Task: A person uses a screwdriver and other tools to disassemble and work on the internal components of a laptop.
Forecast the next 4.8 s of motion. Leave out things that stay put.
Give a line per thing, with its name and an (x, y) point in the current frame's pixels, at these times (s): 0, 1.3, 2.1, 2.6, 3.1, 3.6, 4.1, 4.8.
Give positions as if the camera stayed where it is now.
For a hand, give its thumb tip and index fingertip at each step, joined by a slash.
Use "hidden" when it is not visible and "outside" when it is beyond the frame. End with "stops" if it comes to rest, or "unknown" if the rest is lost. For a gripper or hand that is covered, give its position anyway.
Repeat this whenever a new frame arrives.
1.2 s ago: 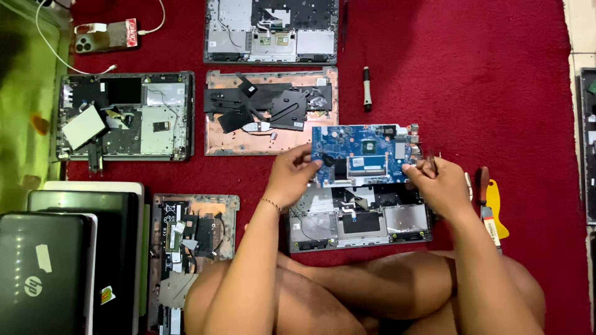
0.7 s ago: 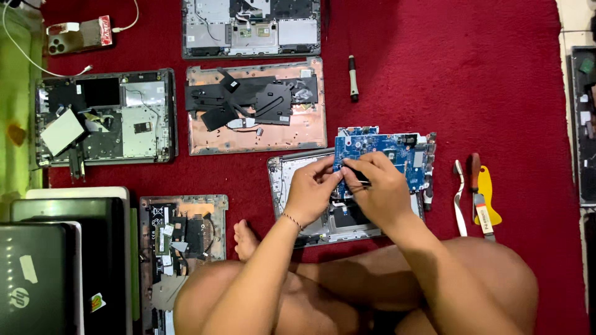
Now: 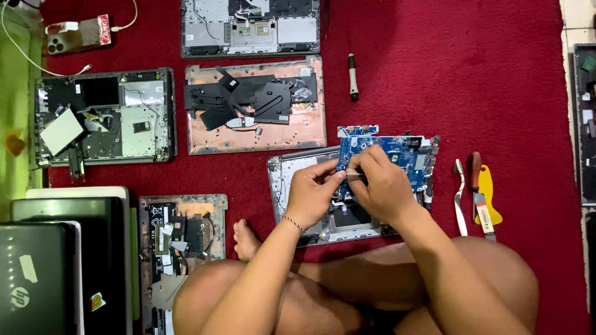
blue laptop motherboard: (386, 162) (383, 163) (381, 162) (375, 156) (373, 158) (368, 155) (365, 160) (363, 162)
left hand: (345, 175)/(340, 160) (340, 169)/(337, 160) (341, 170)/(338, 160) (340, 164)/(338, 154) (333, 164)/(332, 156) stops
right hand: (348, 168)/(353, 168) (348, 169)/(350, 168) (348, 170)/(350, 166) (352, 165)/(354, 160) (342, 181)/(344, 174) (346, 166)/(346, 164) stops

